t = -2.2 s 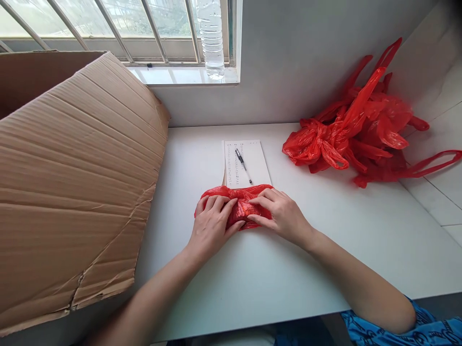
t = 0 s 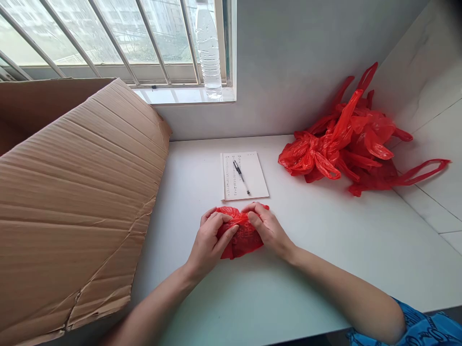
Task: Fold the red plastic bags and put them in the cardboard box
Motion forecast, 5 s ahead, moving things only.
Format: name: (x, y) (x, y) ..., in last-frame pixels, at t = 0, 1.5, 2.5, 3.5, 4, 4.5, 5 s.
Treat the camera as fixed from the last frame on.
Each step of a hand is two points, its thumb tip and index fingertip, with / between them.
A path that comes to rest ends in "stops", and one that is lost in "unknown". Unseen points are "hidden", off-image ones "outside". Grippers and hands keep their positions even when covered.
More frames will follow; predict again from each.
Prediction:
left hand: (235, 226)/(234, 231) (222, 216)/(223, 209) (235, 222)/(234, 212) (234, 245)/(235, 236) (236, 243)/(236, 223) (242, 245)/(241, 215) unknown
right hand: (247, 214)/(244, 217) (257, 208)/(261, 206) (252, 238)/(239, 213) (256, 237)/(259, 227) (260, 236)/(262, 224) (241, 250)/(240, 215) (239, 256)/(238, 216)

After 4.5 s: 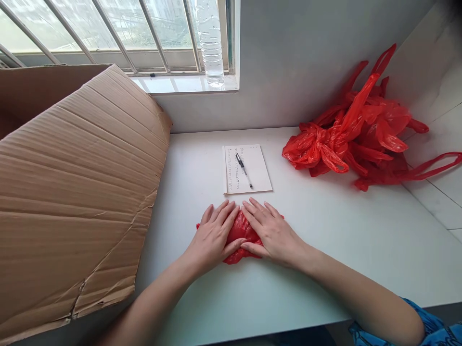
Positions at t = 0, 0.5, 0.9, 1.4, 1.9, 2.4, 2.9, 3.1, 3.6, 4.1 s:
red plastic bag: (241, 234) (238, 234) (239, 234) (255, 230) (255, 231) (240, 221) (239, 218) (239, 218) (221, 229) (225, 228)
right hand: (243, 242)/(242, 208) (241, 248)/(240, 209) (244, 249)/(241, 208) (268, 223)/(268, 216) (268, 231)/(267, 222) (250, 231)/(241, 220) (240, 244)/(236, 222) (239, 245)/(237, 221) (260, 206)/(260, 231) (255, 215)/(255, 208)

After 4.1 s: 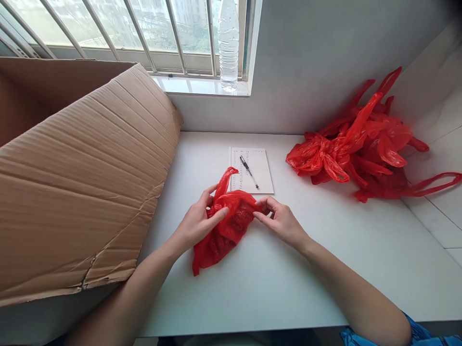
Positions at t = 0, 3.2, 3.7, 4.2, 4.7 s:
red plastic bag with snack packets: (316, 157) (316, 157) (307, 155) (308, 153) (234, 210)
right hand: (255, 214)/(255, 208) (308, 165)/(296, 169) (303, 143)/(309, 144) (304, 134)/(303, 126) (256, 196)/(247, 190)

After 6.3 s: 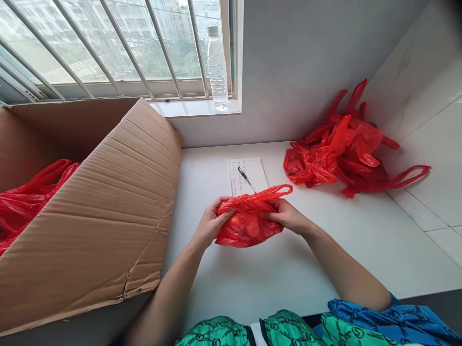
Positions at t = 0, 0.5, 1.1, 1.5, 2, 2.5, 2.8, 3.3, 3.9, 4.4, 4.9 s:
red plastic bag with snack packets: (248, 222) (247, 220) (246, 219) (244, 218) (243, 227) (248, 209) (246, 212) (252, 211) (249, 222) (260, 240) (256, 235)
left hand: (234, 208)/(236, 203) (233, 203)/(240, 202) (231, 203)/(238, 200) (236, 211)/(240, 205) (233, 208)/(232, 215) (236, 214)/(242, 200) (234, 212)/(237, 211) (238, 217)/(245, 210) (196, 228)/(192, 248) (259, 329)/(253, 273) (214, 241)/(225, 223)
right hand: (260, 214)/(252, 205) (260, 207)/(255, 201) (261, 208)/(255, 202) (264, 211)/(270, 211) (263, 217)/(260, 219) (266, 218)/(262, 215) (262, 216)/(259, 214) (269, 211)/(273, 204) (312, 189)/(310, 193) (267, 237)/(264, 240) (280, 240)/(283, 232)

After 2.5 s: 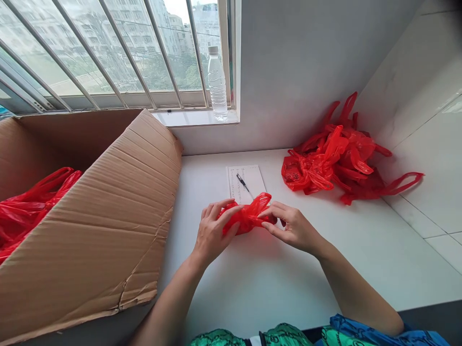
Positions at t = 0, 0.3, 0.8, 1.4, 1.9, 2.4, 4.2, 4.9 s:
red plastic bag with snack packets: (247, 216) (244, 219) (250, 218) (248, 227) (257, 244) (254, 242) (252, 235) (251, 235)
left hand: (235, 221)/(241, 208) (234, 219)/(237, 219) (237, 224)/(244, 217) (195, 236)/(191, 256) (256, 338)/(251, 282) (213, 249)/(224, 231) (216, 233)/(236, 224) (238, 224)/(235, 235)
right hand: (264, 225)/(261, 223) (261, 224)/(257, 222) (268, 219)/(271, 212) (308, 197)/(306, 201) (266, 245)/(263, 248) (279, 248)/(281, 240) (255, 230)/(248, 232) (254, 216)/(250, 219)

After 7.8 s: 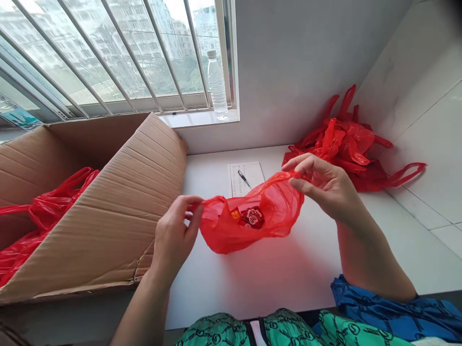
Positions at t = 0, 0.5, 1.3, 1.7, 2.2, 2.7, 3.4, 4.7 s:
red plastic bag with snack packets: (247, 219) (245, 217) (248, 215) (249, 215) (249, 219) (244, 219) (248, 228) (245, 229)
left hand: (203, 208)/(203, 205) (218, 160)/(218, 156) (237, 178)/(234, 192) (251, 194)/(252, 204) (237, 179)/(247, 186) (220, 181)/(220, 176) (247, 222)/(242, 198) (244, 223)/(242, 208)
right hand: (293, 182)/(298, 183) (249, 202)/(253, 144) (238, 201)/(240, 159) (262, 159)/(245, 165) (252, 189)/(244, 190) (271, 224)/(273, 227) (250, 236)/(246, 198) (243, 232)/(241, 206)

